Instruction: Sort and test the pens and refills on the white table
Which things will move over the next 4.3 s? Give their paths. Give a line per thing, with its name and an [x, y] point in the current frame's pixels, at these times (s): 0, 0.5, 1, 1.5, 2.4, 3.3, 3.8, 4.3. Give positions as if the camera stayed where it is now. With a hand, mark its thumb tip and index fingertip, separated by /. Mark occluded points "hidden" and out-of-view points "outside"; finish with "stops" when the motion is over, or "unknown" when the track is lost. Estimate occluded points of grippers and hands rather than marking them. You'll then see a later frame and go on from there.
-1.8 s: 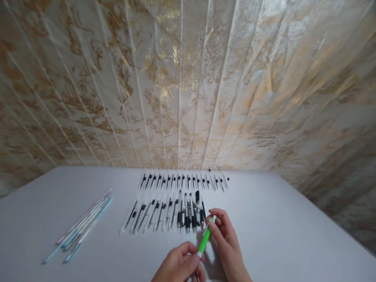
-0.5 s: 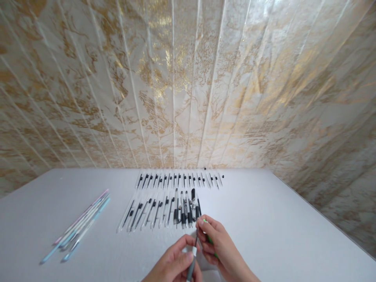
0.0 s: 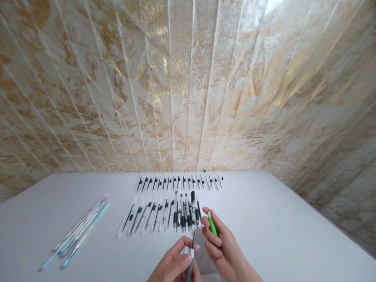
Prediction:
green pen barrel: [212, 225] [212, 214] [205, 224] [231, 205] [223, 194] [209, 201] [207, 206] [205, 210]
gray pen grip section: [190, 267] [190, 268] [190, 269] [201, 270] [207, 212] [202, 213] stops
thin black refill: [194, 237] [195, 236] [195, 239] [224, 231] [214, 215] [211, 219] [209, 217] [206, 223]
left hand: [192, 251]/[196, 255] [193, 252]/[197, 256] [192, 255]/[197, 254] [210, 239]/[210, 242] [206, 213]/[209, 208] [198, 192]/[197, 188] [196, 196]/[197, 191] [194, 196]/[195, 191]
right hand: [210, 210]/[204, 210] [214, 207]/[211, 213] [197, 220]/[195, 230] [217, 201]/[220, 213] [216, 183]/[212, 192] [206, 201]/[211, 211] [215, 207]/[210, 209] [219, 210]/[211, 207]

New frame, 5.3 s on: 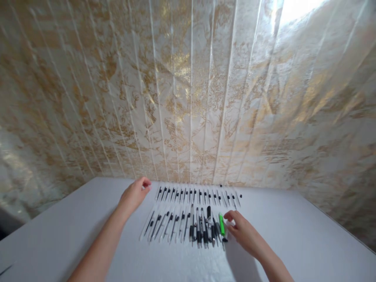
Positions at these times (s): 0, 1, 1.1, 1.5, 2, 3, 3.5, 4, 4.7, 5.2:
pink pen: hidden [124, 200] [150, 200] [226, 201] [225, 208] [227, 210] [225, 214] [242, 203] [234, 215] [254, 214]
black ink refill: hidden hidden hidden hidden hidden hidden hidden [214, 207] [219, 235] [210, 205]
left hand: [150, 189]/[151, 188] [147, 188]/[144, 194] [159, 189]/[158, 195] [211, 213]/[211, 209] [217, 221]/[214, 217] [206, 213]/[203, 224] [204, 214]/[201, 222] [204, 212]/[198, 224] [221, 239]/[219, 248] [208, 219]/[206, 230]

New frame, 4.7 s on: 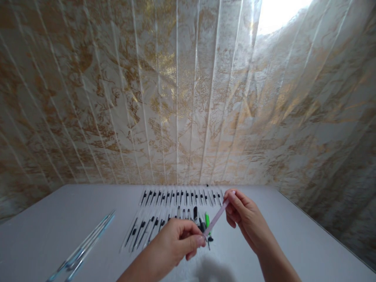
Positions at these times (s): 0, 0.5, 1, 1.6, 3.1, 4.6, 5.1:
pink pen: [219, 215] [237, 211] [234, 241] [214, 232] stops
black ink refill: [204, 236] [197, 206] [233, 237] [218, 226] [216, 232] stops
left hand: [206, 240]/[204, 249] [194, 220]/[192, 233] [210, 266]/[216, 271] [205, 252]/[207, 262] [203, 223]/[188, 207] unknown
right hand: [229, 191]/[225, 201] [243, 191]/[238, 193] [227, 222]/[226, 227] [219, 227]/[219, 229] [216, 224]/[215, 228] [218, 217]/[214, 220] [218, 214]/[215, 216]

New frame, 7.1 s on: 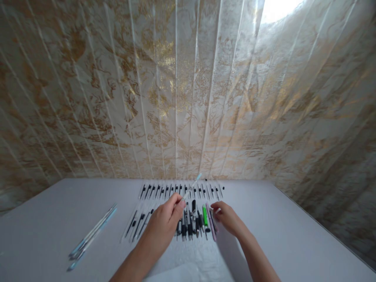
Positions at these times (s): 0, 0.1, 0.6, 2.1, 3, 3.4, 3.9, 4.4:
white pen with light blue end: [191, 188] [190, 188] [191, 190] [212, 203] [213, 203] [217, 196] [212, 205] [224, 217]
black ink refill: hidden hidden hidden hidden hidden [196, 208] [206, 203] [229, 227]
left hand: [185, 201]/[182, 212] [184, 201]/[181, 212] [183, 204]/[183, 213] [194, 210]/[190, 221] [193, 206]/[188, 219] [193, 207]/[188, 218] [202, 210]/[199, 228] [207, 241]/[205, 256]
right hand: [220, 216]/[209, 210] [221, 217]/[209, 210] [217, 217]/[210, 214] [220, 188]/[226, 209] [219, 200]/[220, 204] [229, 188]/[226, 190] [213, 195]/[209, 196] [224, 212]/[225, 218]

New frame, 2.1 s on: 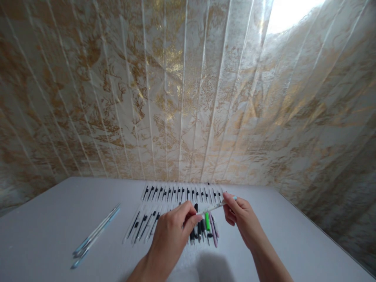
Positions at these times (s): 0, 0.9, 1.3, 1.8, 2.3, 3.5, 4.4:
white pen with light blue end: [216, 207] [217, 208] [221, 200] [216, 209] [227, 222] [219, 228] hidden
black ink refill: hidden hidden [200, 212] [210, 207] [232, 233] [224, 233] [223, 235]
small light blue pen tip: hidden [195, 211] [193, 213] hidden hidden hidden [200, 219]
left hand: [198, 214]/[193, 224] [197, 209]/[192, 222] [198, 210]/[192, 221] [206, 214]/[203, 232] [210, 246]/[208, 261] [205, 243]/[202, 252] [197, 206]/[203, 230]
right hand: [224, 192]/[230, 214] [224, 204]/[223, 209] [233, 193]/[230, 195] [217, 199]/[213, 199] [226, 217]/[228, 223] [225, 239]/[220, 228] [201, 220]/[206, 225]

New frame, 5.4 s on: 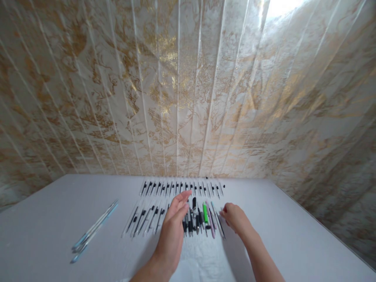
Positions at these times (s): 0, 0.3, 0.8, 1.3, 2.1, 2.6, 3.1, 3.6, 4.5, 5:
white patterned pen: [94, 226] [94, 226] [94, 226] [94, 226] [94, 226] [94, 226] [94, 226] [90, 229] [201, 195] [199, 198]
left hand: [188, 203]/[191, 193] [187, 202]/[189, 192] [181, 198]/[182, 188] [179, 197]/[180, 186] [178, 194]/[178, 185] [151, 181]/[151, 179] [112, 207]/[110, 202] [103, 216]/[101, 210] [192, 207]/[191, 195] [182, 193]/[177, 208]
right hand: [223, 211]/[223, 217] [223, 208]/[221, 212] [229, 214]/[222, 211] [226, 213]/[219, 207] [228, 217]/[219, 208] [221, 205]/[218, 201] unknown

